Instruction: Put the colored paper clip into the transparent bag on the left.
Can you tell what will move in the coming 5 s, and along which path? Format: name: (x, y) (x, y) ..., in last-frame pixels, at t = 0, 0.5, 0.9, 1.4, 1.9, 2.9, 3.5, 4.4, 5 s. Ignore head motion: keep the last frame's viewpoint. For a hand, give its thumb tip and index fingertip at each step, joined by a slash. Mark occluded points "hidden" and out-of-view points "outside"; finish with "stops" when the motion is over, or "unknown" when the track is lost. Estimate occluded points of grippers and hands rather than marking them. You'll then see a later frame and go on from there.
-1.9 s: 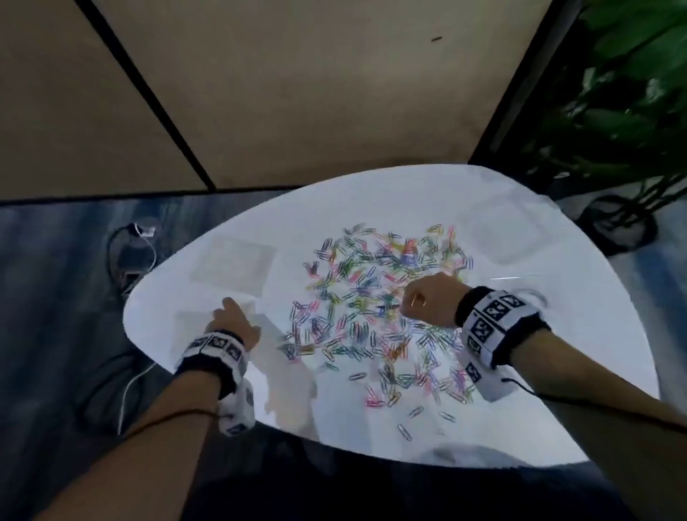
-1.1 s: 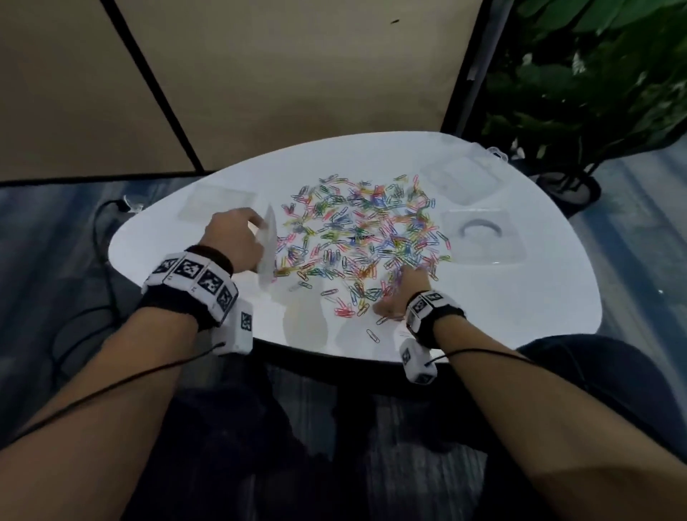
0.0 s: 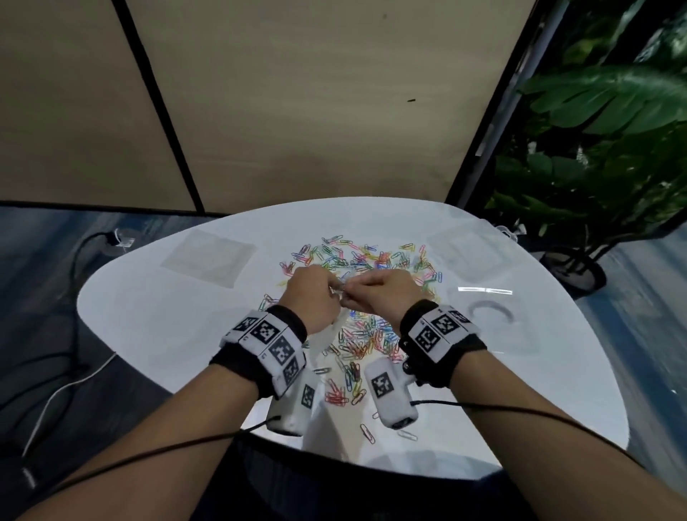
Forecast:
small transparent plastic bag: (325, 328) (330, 310) (320, 296) (321, 311) (329, 312) (349, 317) (327, 317) (322, 317) (327, 327)
pinch of colored paper clips: hidden hidden hidden (369, 328) (356, 277) hidden hidden hidden hidden
left hand: (329, 294)/(340, 292) (324, 279)/(337, 275) (307, 270)/(315, 264) (316, 286)/(325, 281) (321, 293)/(327, 290) (343, 287)/(349, 283) (319, 290)/(328, 286) (315, 291)/(325, 284) (319, 291)/(337, 295)
right hand: (348, 292)/(348, 293) (357, 290)/(341, 280) (378, 362)/(391, 317) (382, 330)/(372, 335) (362, 279)/(358, 276) (381, 294)/(363, 296) (346, 426)/(363, 383) (379, 347)/(371, 348) (348, 298)/(335, 296)

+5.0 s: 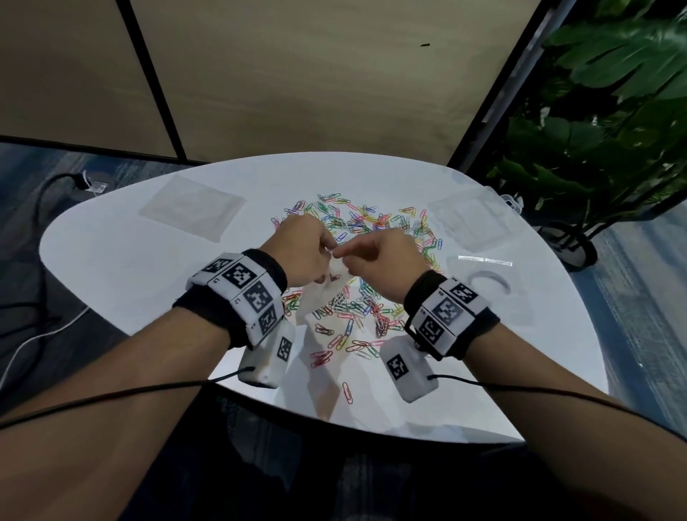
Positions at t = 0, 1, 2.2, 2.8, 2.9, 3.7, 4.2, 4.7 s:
small transparent plastic bag: (325, 288) (319, 273) (334, 294) (337, 274) (337, 273) (332, 273) (337, 277) (333, 284)
pinch of colored paper clips: hidden hidden hidden hidden hidden (380, 304) (381, 302) (353, 254)
left hand: (319, 249)/(337, 254) (310, 242)/(322, 240) (339, 258)/(353, 262) (326, 255)/(340, 251) (325, 257)/(339, 253) (318, 257)/(331, 254) (320, 259)/(334, 260) (328, 260)/(339, 267)
right hand: (350, 258)/(336, 255) (392, 350)/(366, 322) (355, 267)/(349, 268) (407, 313)/(410, 293) (426, 357)/(442, 318) (392, 307)/(384, 302) (390, 299)/(383, 304) (362, 247)/(352, 248)

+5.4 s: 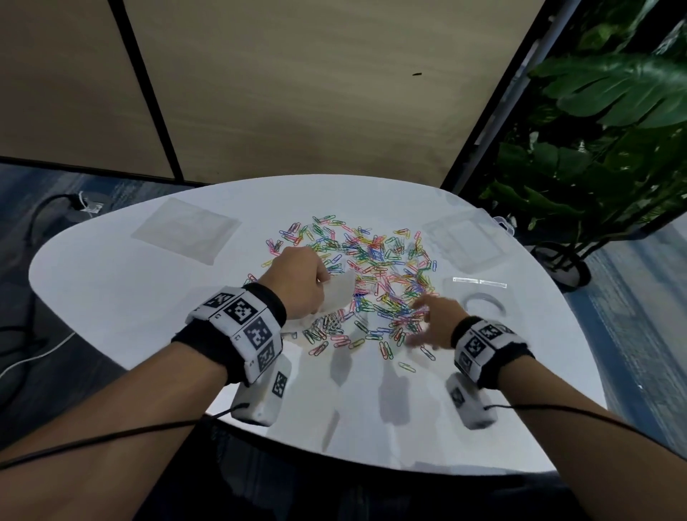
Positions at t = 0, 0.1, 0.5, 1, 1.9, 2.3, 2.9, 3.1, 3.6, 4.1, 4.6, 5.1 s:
small transparent plastic bag: (331, 295) (329, 296) (329, 294) (328, 296) (318, 313) (323, 302) (306, 295) (305, 294) (312, 295) (312, 310) (312, 291) (304, 292)
pinch of colored paper clips: hidden hidden (396, 326) (388, 321) (335, 286) hidden hidden hidden hidden hidden hidden hidden
left hand: (312, 285)/(328, 280) (309, 283)/(326, 280) (310, 281)/(324, 279) (312, 282)/(326, 281) (318, 284)/(334, 289) (312, 276)/(327, 276) (286, 270)/(303, 274) (288, 268)/(303, 270) (295, 270)/(310, 274) (306, 280)/(324, 281) (293, 274)/(311, 275) (288, 271)/(304, 274)
right hand: (405, 346)/(413, 312) (414, 380)/(424, 331) (387, 339)/(399, 317) (391, 314)/(390, 315) (348, 290)/(334, 288) (352, 286)/(343, 280) (360, 341)/(362, 304) (367, 325)/(362, 323) (374, 285)/(375, 284) (334, 284)/(325, 280) (382, 313)/(384, 286) (335, 345)/(350, 295)

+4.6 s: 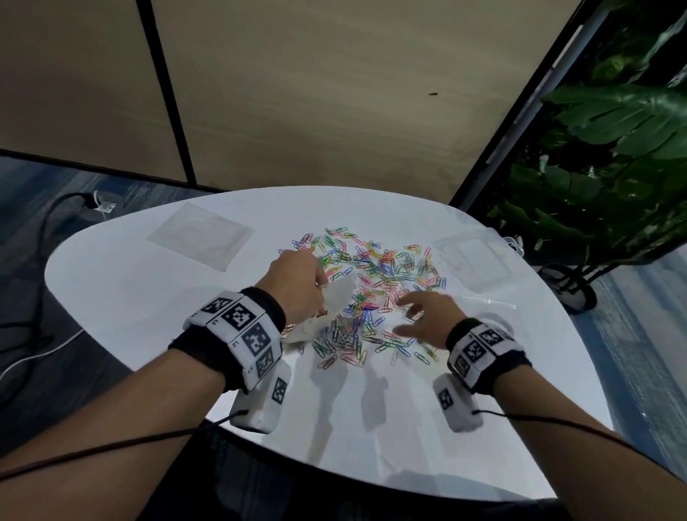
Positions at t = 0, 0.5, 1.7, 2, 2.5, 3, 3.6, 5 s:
small transparent plastic bag: (327, 304) (319, 305) (313, 326) (313, 324) (320, 307) (283, 299) (291, 305) (296, 296)
left hand: (310, 286)/(327, 288) (305, 283)/(320, 287) (323, 286)/(335, 295) (320, 281)/(335, 287) (302, 275)/(317, 276) (265, 261)/(284, 267) (278, 273)/(295, 278) (279, 259)/(294, 262)
right hand: (394, 328)/(396, 302) (344, 358)/(360, 308) (342, 303)/(333, 301) (343, 297)/(323, 298) (378, 307)/(372, 301) (335, 356)/(326, 334) (354, 295)/(354, 287) (351, 378)/(364, 341)

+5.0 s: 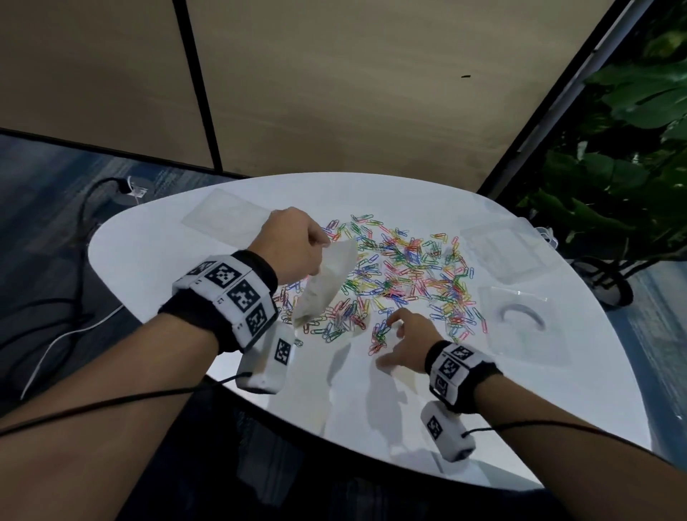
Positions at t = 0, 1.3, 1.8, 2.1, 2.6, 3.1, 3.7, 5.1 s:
small transparent plastic bag: (326, 279) (293, 297) (278, 277) (235, 258) (232, 273) (253, 280) (253, 291) (245, 274)
pinch of colored paper clips: (380, 336) (310, 263) hidden hidden hidden hidden hidden hidden
left hand: (310, 242)/(325, 246) (298, 253)/(301, 261) (263, 235)/(271, 241) (219, 228)/(230, 232) (219, 237)/(225, 246) (249, 248)/(252, 257) (246, 247)/(256, 252) (221, 239)/(236, 243)
right hand: (377, 363)/(390, 328) (319, 269)/(316, 261) (312, 238)/(299, 232) (286, 279)/(285, 264) (287, 334)/(282, 331) (308, 266)/(310, 260) (265, 264)/(261, 261) (305, 361)/(292, 325)

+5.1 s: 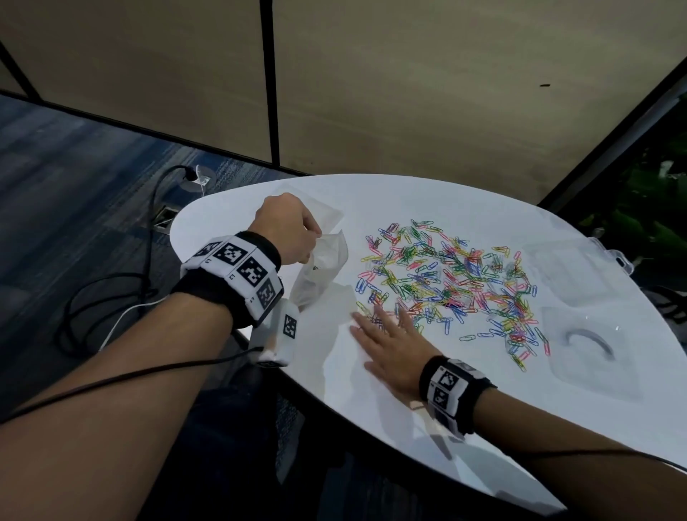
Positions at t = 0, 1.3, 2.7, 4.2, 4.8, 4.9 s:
small transparent plastic bag: (320, 269) (363, 297) (374, 285) (376, 291) stops
pinch of colored paper clips: hidden hidden hidden (423, 338) (401, 306) (403, 311)
left hand: (301, 233)/(315, 238) (368, 256)/(373, 264) stops
right hand: (364, 360)/(352, 323) (382, 277)/(376, 277) (432, 296)/(431, 292) (422, 367)/(453, 319) (421, 312)/(413, 310) (426, 313)/(419, 314)

